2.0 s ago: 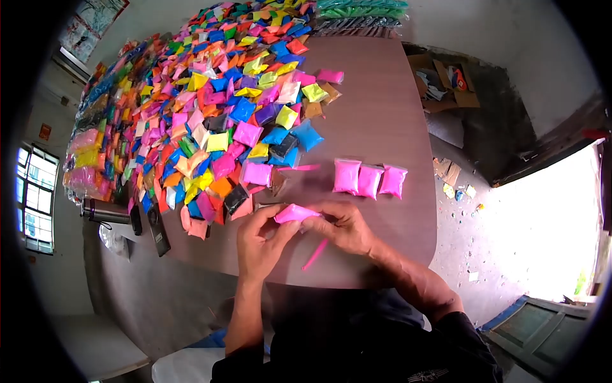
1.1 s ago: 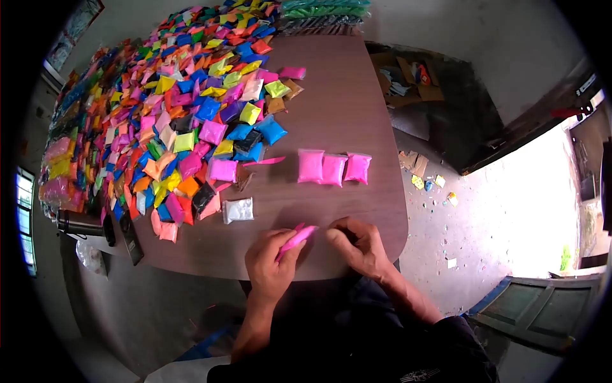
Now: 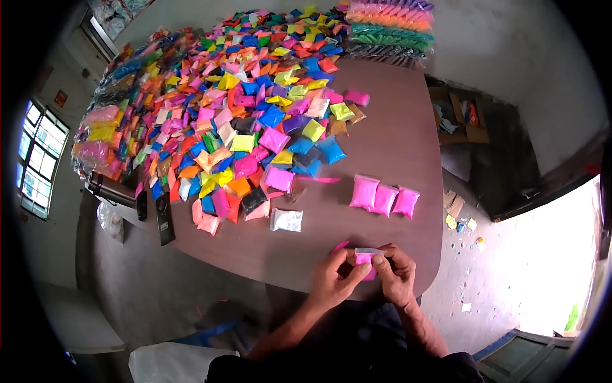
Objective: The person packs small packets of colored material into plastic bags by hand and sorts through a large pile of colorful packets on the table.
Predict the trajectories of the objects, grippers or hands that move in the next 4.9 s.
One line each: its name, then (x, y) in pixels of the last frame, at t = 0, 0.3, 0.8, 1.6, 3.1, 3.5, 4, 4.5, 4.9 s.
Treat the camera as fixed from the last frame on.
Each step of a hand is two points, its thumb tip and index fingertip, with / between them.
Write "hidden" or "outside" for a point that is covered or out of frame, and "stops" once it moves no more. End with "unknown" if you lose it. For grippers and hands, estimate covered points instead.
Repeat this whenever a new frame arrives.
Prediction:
bright pink packet: (366, 262) (368, 259) (370, 257) (373, 251) (365, 255) (368, 250) (372, 245) (372, 246) (372, 251)
left hand: (364, 261)/(360, 263) (366, 257)/(361, 260) (367, 258)/(365, 256) (368, 259)/(364, 262) (363, 251)/(357, 259) (370, 257)/(366, 257) (369, 259)/(368, 249) (367, 255)/(365, 253) (367, 254)/(364, 258)
right hand: (374, 259)/(372, 260) (374, 255)/(370, 254) (375, 256)/(373, 256) (380, 253)/(375, 249) (375, 253)/(372, 248) (377, 251)/(374, 246) (381, 247)/(380, 245) (377, 250)/(379, 245) (374, 254)/(374, 250)

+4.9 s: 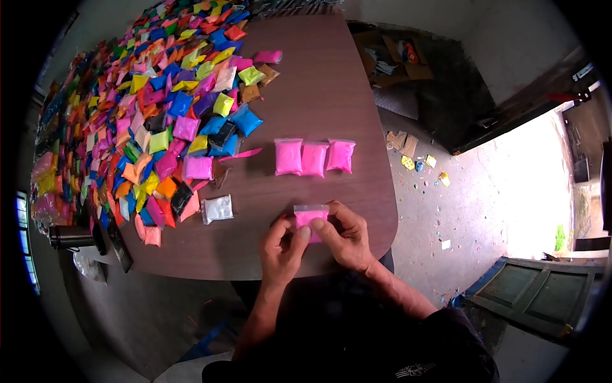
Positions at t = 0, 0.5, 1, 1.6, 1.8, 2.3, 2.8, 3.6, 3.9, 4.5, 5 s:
bright pink packet: (311, 221) (308, 228) (309, 237) (306, 237) (306, 229) (314, 220) (312, 212) (309, 217) (307, 225) (308, 230) (309, 233)
right hand: (314, 224)/(313, 219) (314, 224)/(313, 222) (313, 223)/(313, 220) (313, 228)/(309, 221) (316, 221)/(315, 213) (321, 221)/(321, 211) (318, 219)/(318, 204) (314, 224)/(313, 210) (313, 226)/(312, 214) (312, 228)/(312, 221) (313, 225)/(314, 221)

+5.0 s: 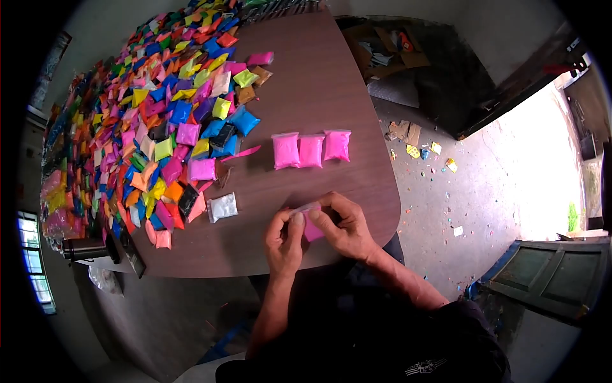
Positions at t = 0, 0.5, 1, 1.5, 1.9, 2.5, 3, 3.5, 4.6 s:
bright pink packet: (310, 222) (308, 209) (312, 201) (313, 200) (334, 178) (315, 149) (311, 146) stops
left hand: (298, 216)/(300, 214) (304, 216)/(305, 216) (310, 216)/(306, 209) (309, 217)/(305, 210) (310, 216)/(304, 209) (316, 215)/(311, 209) (317, 216)/(313, 210) (320, 221)/(311, 212) (132, 124)/(130, 124)
right hand: (313, 213)/(314, 210) (315, 209)/(314, 204) (317, 212)/(317, 198) (317, 208)/(317, 196) (341, 175)/(342, 163) (321, 146)/(322, 131) (322, 143)/(320, 132) (339, 175)/(336, 168) (344, 188)/(342, 184)

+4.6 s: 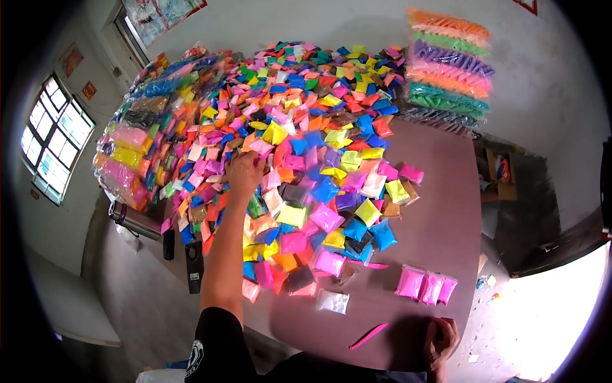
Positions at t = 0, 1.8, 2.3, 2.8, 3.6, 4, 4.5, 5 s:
left hand: (261, 160)/(257, 157) (259, 165)/(244, 156) (197, 161)/(188, 159) (217, 180)/(208, 176) (267, 230)/(262, 217) (241, 218)/(234, 210) (233, 213)/(229, 202) (224, 210)/(220, 206)

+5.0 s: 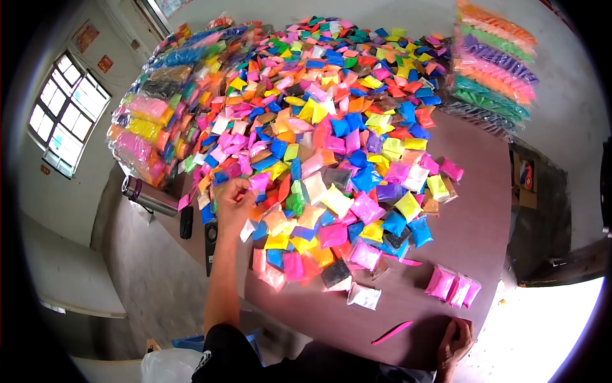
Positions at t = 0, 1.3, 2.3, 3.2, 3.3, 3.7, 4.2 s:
magenta packet: (353, 141) (347, 138) (244, 128) hidden hidden hidden hidden
magenta packet: (397, 172) (397, 172) (397, 172) (400, 187) (403, 187) (298, 141) hidden
left hand: (254, 191)/(250, 187) (343, 146)/(347, 128) (246, 129)/(237, 113) (412, 184)/(406, 177) (413, 183)/(407, 177) (303, 129)/(296, 125) (306, 96)/(289, 85)

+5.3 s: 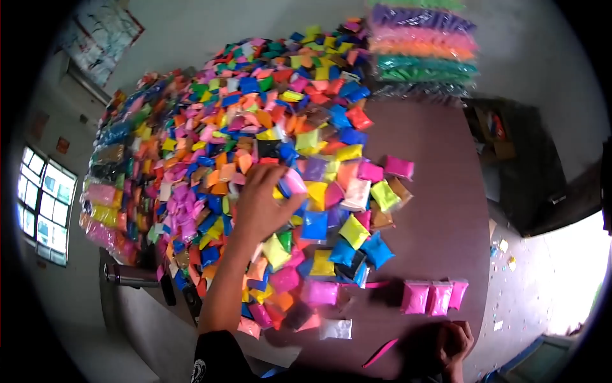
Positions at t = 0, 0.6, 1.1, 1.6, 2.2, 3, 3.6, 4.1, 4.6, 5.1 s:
bright pink packet: hidden hidden hidden (211, 155) (204, 208) (414, 357) (430, 347) (428, 352) (424, 348) (420, 356)
light pink packet: (294, 181) (236, 170) hidden hidden hidden hidden hidden hidden hidden hidden
left hand: (299, 195)/(284, 169) (233, 173)/(224, 170) (197, 158)/(187, 155) (212, 158)/(208, 151) (184, 200)/(199, 194) (415, 362)/(412, 356) (426, 358)/(420, 351) (428, 363)/(428, 353) (426, 359)/(423, 350) (418, 353)/(410, 360)
right hand: (444, 332)/(446, 326) (442, 329)/(442, 326) (439, 323)/(440, 317) (440, 322)/(441, 316) (443, 332)/(446, 326) (432, 352)/(423, 349) (439, 345)/(429, 344) (438, 348)/(430, 349) (432, 346)/(426, 347) (430, 349)/(426, 351)

